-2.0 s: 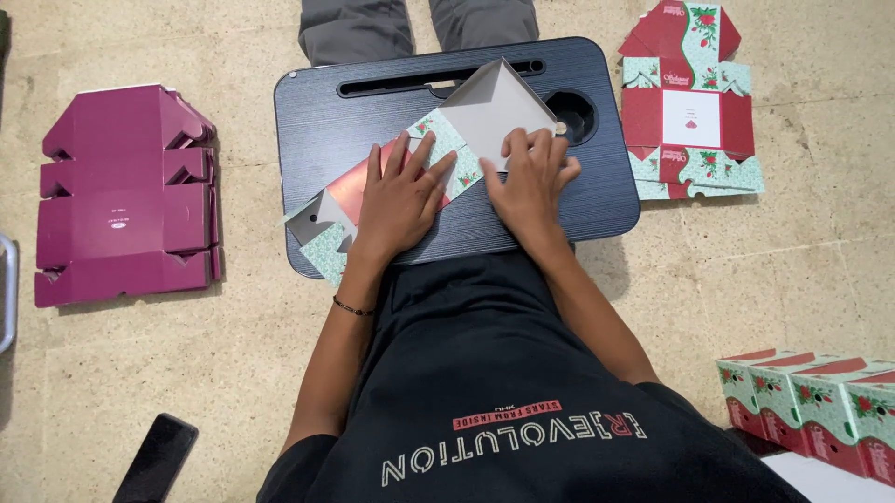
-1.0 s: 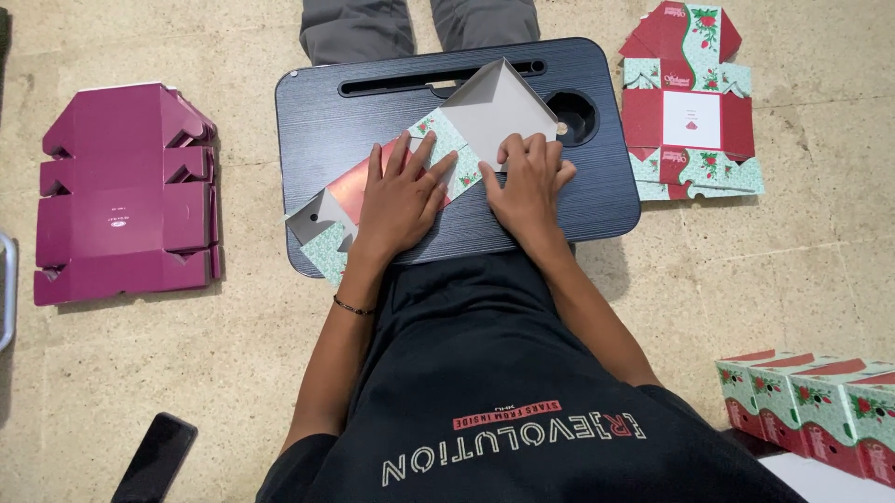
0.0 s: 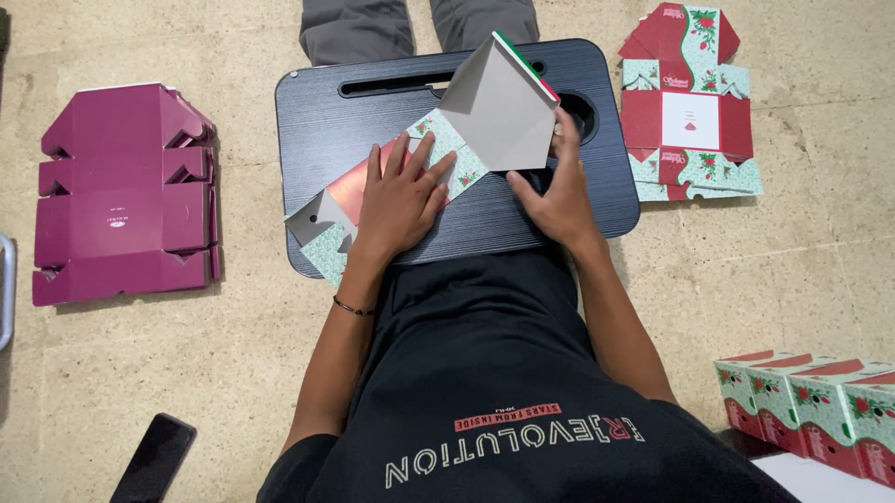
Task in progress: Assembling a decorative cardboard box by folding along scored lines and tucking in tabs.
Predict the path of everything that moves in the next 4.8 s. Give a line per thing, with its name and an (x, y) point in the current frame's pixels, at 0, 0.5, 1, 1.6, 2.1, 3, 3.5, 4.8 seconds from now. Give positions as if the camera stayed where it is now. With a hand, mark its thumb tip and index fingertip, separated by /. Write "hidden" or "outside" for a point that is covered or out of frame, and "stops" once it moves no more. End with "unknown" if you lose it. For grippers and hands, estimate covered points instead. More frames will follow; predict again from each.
red and mint floral cardboard box: (422, 165) (420, 168) (421, 167) (403, 180) (401, 183) (402, 178) stops
left hand: (444, 186)/(455, 157) (445, 186)/(456, 156) (445, 185)/(455, 155) (427, 198)/(436, 169) (425, 198)/(434, 170) unknown
right hand: (512, 172)/(556, 111) (508, 166)/(508, 146) (527, 129)/(555, 123) (469, 176)/(498, 159) (499, 148)/(532, 136) (480, 165)/(512, 149) (479, 161)/(513, 151) (396, 205)/(391, 161)

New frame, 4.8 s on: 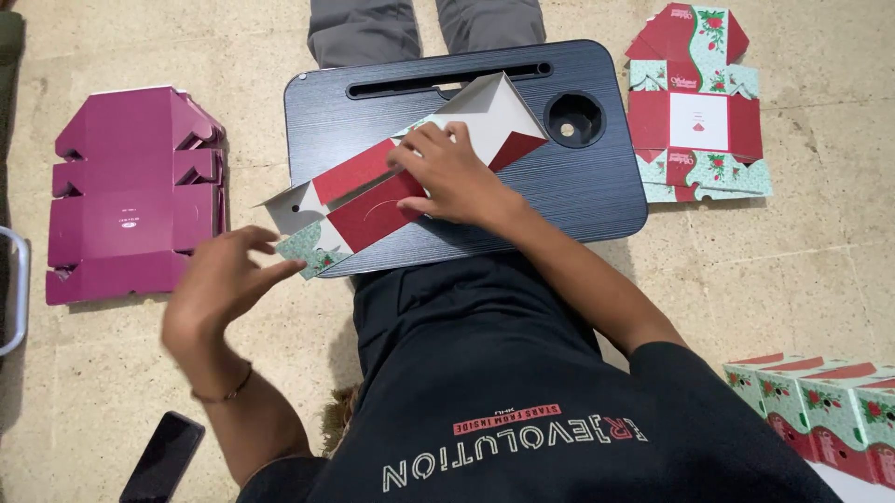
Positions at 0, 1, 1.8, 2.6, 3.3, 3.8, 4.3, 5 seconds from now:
red and mint floral cardboard box: (408, 175) (440, 177) (457, 168) (461, 171) (471, 171) (462, 154) (469, 141) (472, 142)
left hand: (305, 264)/(277, 244) (342, 193)/(343, 196) (377, 196)/(381, 196) (367, 183)/(368, 184) (404, 195)/(406, 198) (400, 188)/(405, 190) (423, 199)/(435, 200) (418, 194)/(438, 180)
right hand: (403, 208)/(398, 164) (408, 190)/(404, 186) (418, 185)/(414, 183) (416, 192)/(416, 184) (446, 191)/(447, 168) (509, 192)/(497, 187) (438, 186)/(434, 186) (491, 188)/(488, 184)

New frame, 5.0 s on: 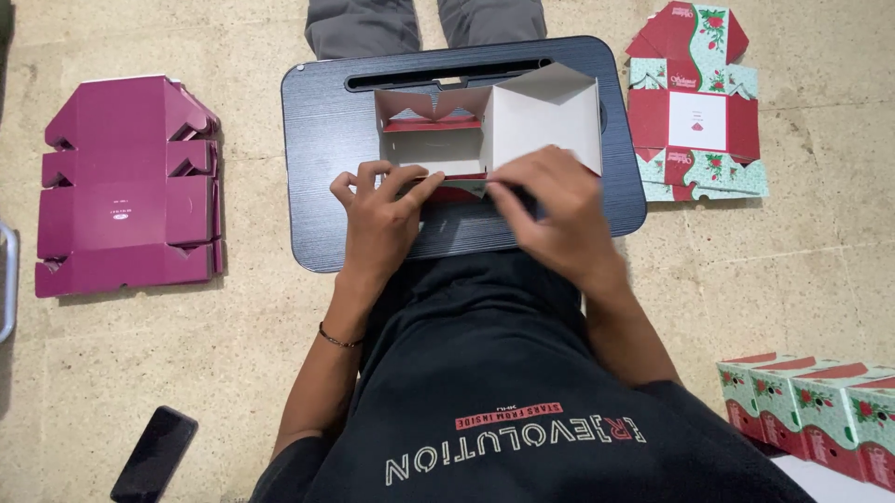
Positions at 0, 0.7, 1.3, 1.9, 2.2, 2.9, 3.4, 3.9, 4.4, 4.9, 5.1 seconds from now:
red and mint floral cardboard box: (473, 137) (382, 174) (385, 185) (391, 176) (400, 178) (404, 180) (401, 171) (446, 126) stops
left hand: (417, 190)/(437, 176) (332, 112)/(333, 91) (393, 186)/(390, 146) (385, 211)/(385, 211) (406, 214)/(411, 217) (420, 215)/(427, 219) (426, 217)/(431, 225) (424, 176)/(437, 180) (228, 366)/(245, 330) (243, 339)/(233, 346) (250, 311)/(251, 322)
right hand: (491, 184)/(489, 180) (553, 150)/(552, 150) (481, 188)/(480, 185) (437, 200)/(428, 201) (442, 203)/(431, 206) (470, 225)/(473, 205) (473, 201)/(469, 201) (464, 201)/(462, 193) (519, 185)/(522, 198) (553, 168)/(550, 191) (550, 168)/(549, 193)

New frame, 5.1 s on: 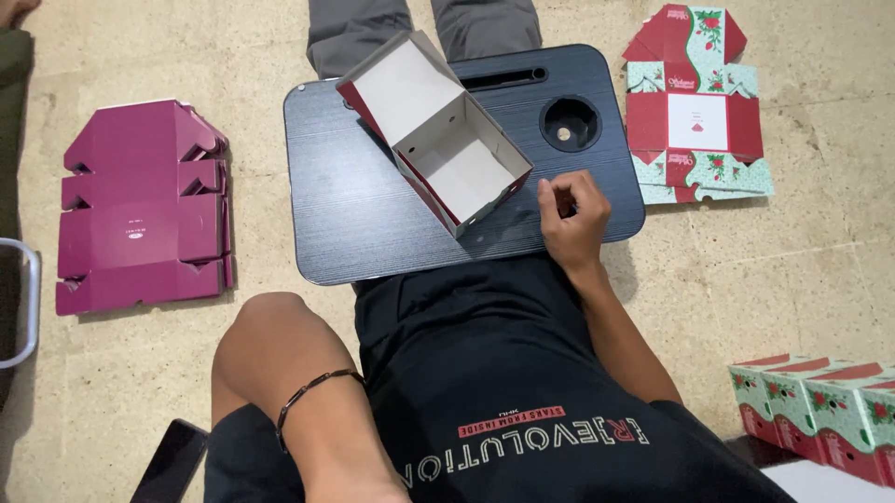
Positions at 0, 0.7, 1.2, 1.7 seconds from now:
red and mint floral cardboard box: (438, 137) (428, 143) (439, 145) (450, 155)
left hand: (250, 321)/(252, 330) (332, 136)/(343, 126) (386, 89)/(372, 89) (380, 135)/(379, 145)
right hand: (547, 174)/(547, 199) (534, 191)/(535, 167) (475, 109)/(482, 108) (507, 112)/(512, 116)

